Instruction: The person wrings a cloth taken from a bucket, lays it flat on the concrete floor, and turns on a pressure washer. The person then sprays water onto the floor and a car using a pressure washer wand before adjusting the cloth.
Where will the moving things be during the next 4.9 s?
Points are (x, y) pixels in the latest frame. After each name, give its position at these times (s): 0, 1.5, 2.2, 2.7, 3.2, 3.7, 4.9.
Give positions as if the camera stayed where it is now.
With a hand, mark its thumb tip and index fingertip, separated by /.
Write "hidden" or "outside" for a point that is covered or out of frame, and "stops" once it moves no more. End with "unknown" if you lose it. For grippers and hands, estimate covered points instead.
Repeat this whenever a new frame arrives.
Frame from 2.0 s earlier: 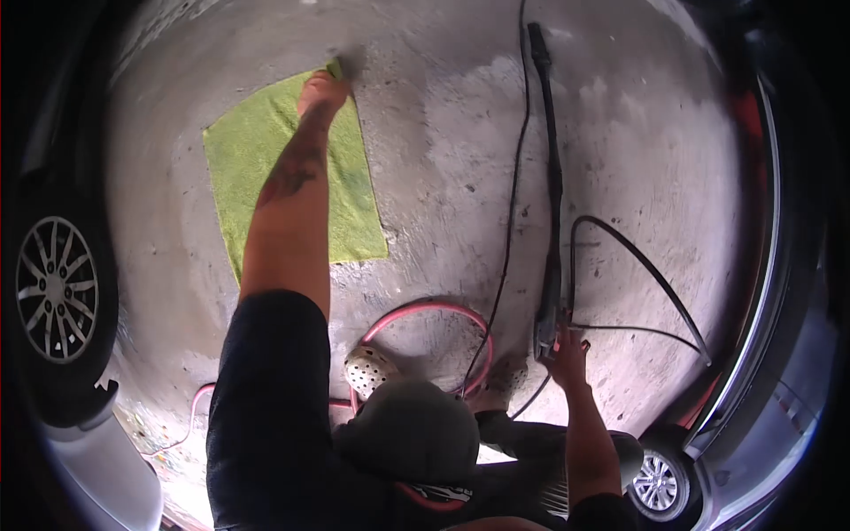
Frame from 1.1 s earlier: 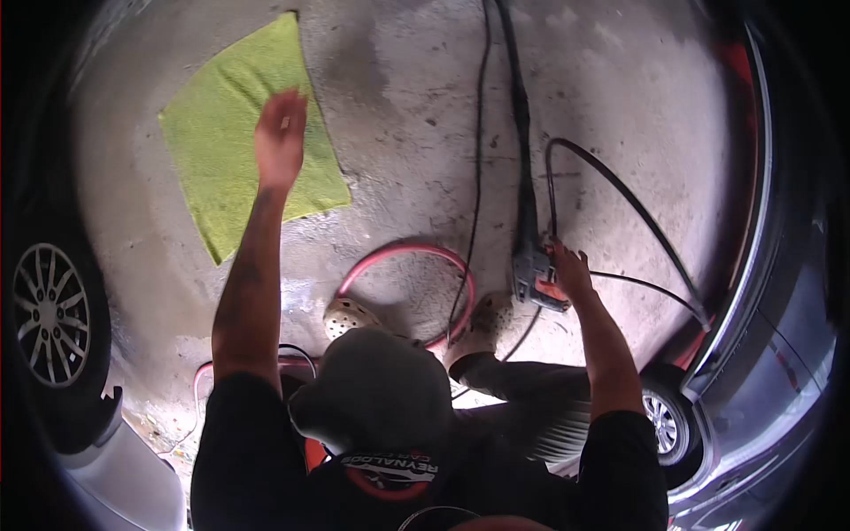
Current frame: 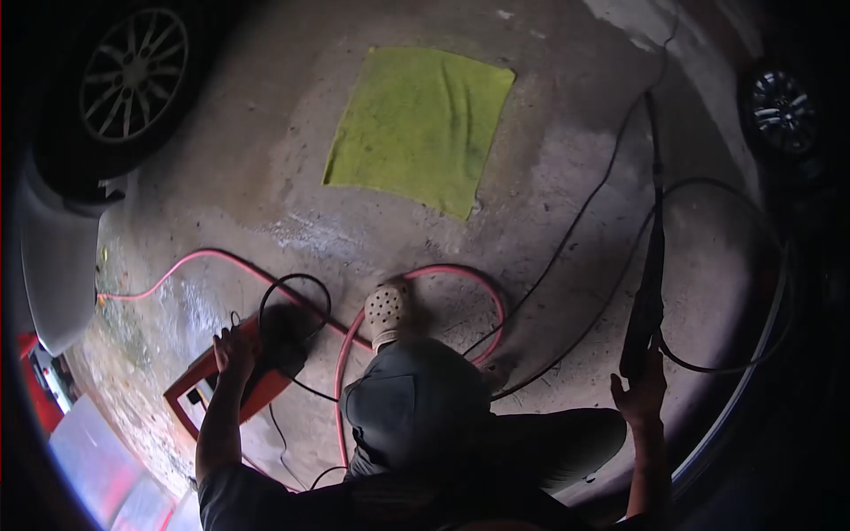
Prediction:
black pressure washer wand: (653, 265) (703, 252) (707, 252) (765, 298) hidden hidden outside
black pressure hose: (764, 219) (751, 220) (751, 221) (788, 260) hidden hidden hidden
left hand: (252, 346)/(246, 345) (252, 345)/(248, 339) (253, 342)/(248, 336) (267, 372)/(260, 351) unknown
right hand: (625, 376)/(657, 334) (670, 456)/(703, 429) (672, 457)/(705, 427) (704, 513)/(729, 493) unknown

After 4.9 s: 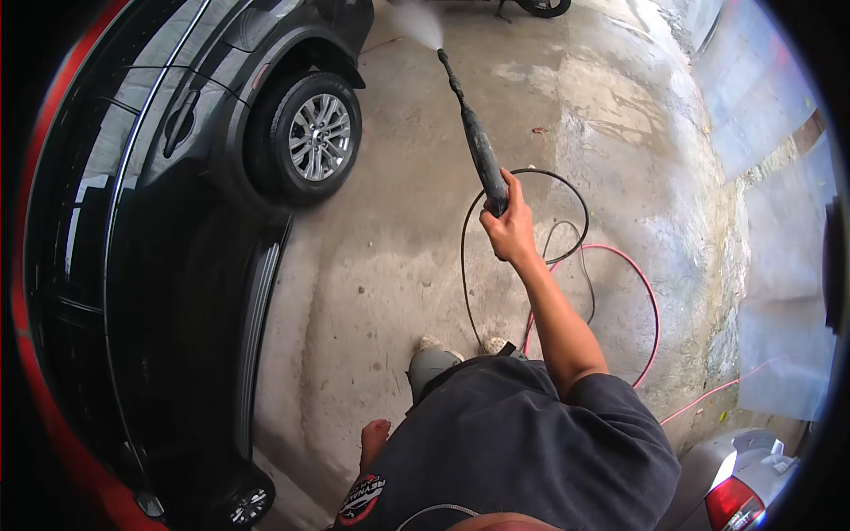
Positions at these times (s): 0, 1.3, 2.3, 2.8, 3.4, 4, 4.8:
black pressure washer wand: (475, 139) (368, 18) (360, 8) (363, 10) (363, 6) (352, 4) (359, 5)
black pressure hose: (558, 179) (419, 38) (403, 28) (404, 32) (413, 29) (400, 24) (401, 27)
left hand: (389, 423)/(385, 421) (278, 191)/(279, 196) (279, 163)/(279, 169) (280, 164)/(281, 169) (304, 142)/(304, 146) (303, 154)/(303, 159) (297, 163)/(298, 168)
right hand: (489, 212)/(502, 172) (369, 47)/(374, 30) (361, 32)/(366, 17) stops

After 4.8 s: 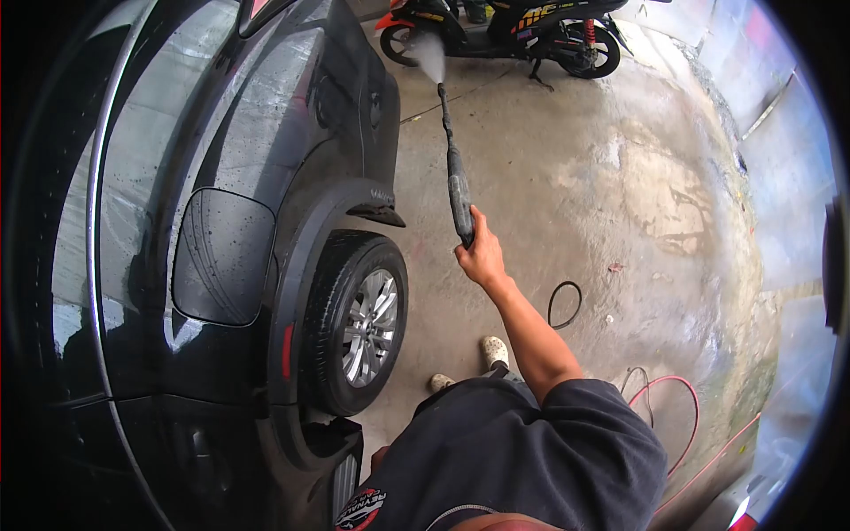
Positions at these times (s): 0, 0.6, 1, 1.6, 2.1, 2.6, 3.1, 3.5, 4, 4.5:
black pressure washer wand: (456, 173) (448, 165) (461, 174) (460, 171) (450, 162) (452, 176) (473, 197) (493, 352) outside outside
black pressure hose: (572, 284) (573, 281) (575, 287) (575, 285) (575, 280) (569, 283) (585, 304) (587, 426) outside outside
left hand: (395, 443)/(396, 445) (395, 442)/(395, 443) (397, 443)/(397, 443) (396, 442)/(395, 442) (396, 445)/(395, 444) (396, 444)/(395, 442) (393, 437)/(391, 433) (394, 397)/(393, 394) (461, 472)/(465, 464) outside
right hand: (464, 246)/(476, 208) (460, 247)/(471, 206) (467, 248)/(481, 209) (462, 243)/(477, 204) (458, 245)/(471, 204) (467, 248)/(476, 210) (482, 275)/(494, 235) (489, 420)/(510, 387) outside outside

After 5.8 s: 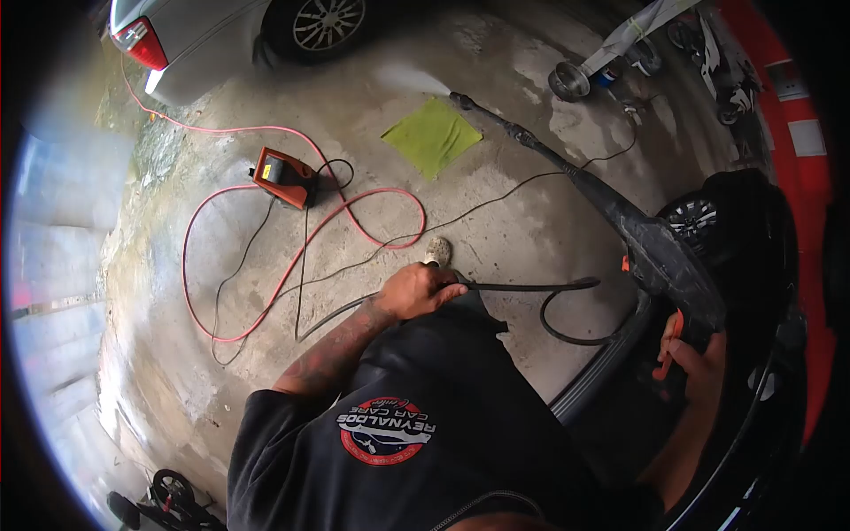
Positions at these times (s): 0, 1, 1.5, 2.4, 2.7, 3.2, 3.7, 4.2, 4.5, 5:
black pressure washer wand: (622, 215) outside (525, 24) (523, 88) (536, 96) (539, 113) (541, 106) (537, 101) stops
black pressure hose: (538, 287) (518, 45) (515, 59) (499, 114) (508, 123) (512, 134) stops
left hand: (461, 294)/(451, 290) (492, 76)/(486, 89) (411, 113)/(408, 120) (387, 134)/(383, 134) (433, 118)/(432, 112) (442, 108)/(442, 108) (394, 129)/(383, 133) (377, 142)/(372, 146) (403, 156)/(399, 161) (410, 162)/(402, 162)
right hand: (678, 349)/(679, 312) (579, 12)/(576, 10) (553, 34)/(553, 33) (529, 107)/(535, 108) (534, 119)/(539, 122) (532, 131)/(535, 133) (537, 131)/(541, 132) (535, 124)/(540, 125) stops

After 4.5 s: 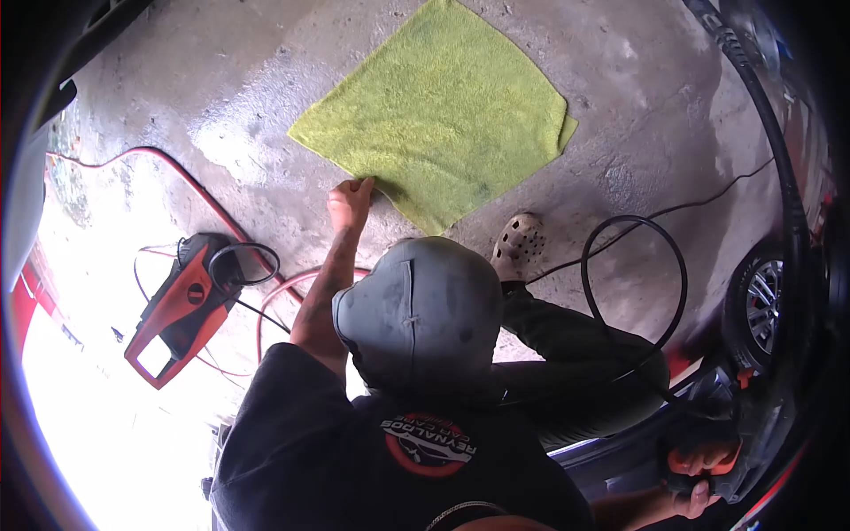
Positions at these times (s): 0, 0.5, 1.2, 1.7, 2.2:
yellow-green cloth: (438, 113) (444, 111) (446, 109) (457, 102) hidden
black pressure washer wand: (794, 252) (802, 262) (763, 301) (757, 324) hidden
black pressure hose: (667, 235) (677, 230) (684, 270) (688, 288) hidden
left hand: (369, 180)/(363, 189) (389, 195)/(369, 190) (578, 136)/(573, 128) (587, 175)/(577, 151) outside
right hand: (705, 486)/(727, 448) (706, 490)/(729, 447) (688, 482)/(699, 459) (696, 487)/(709, 462) unknown

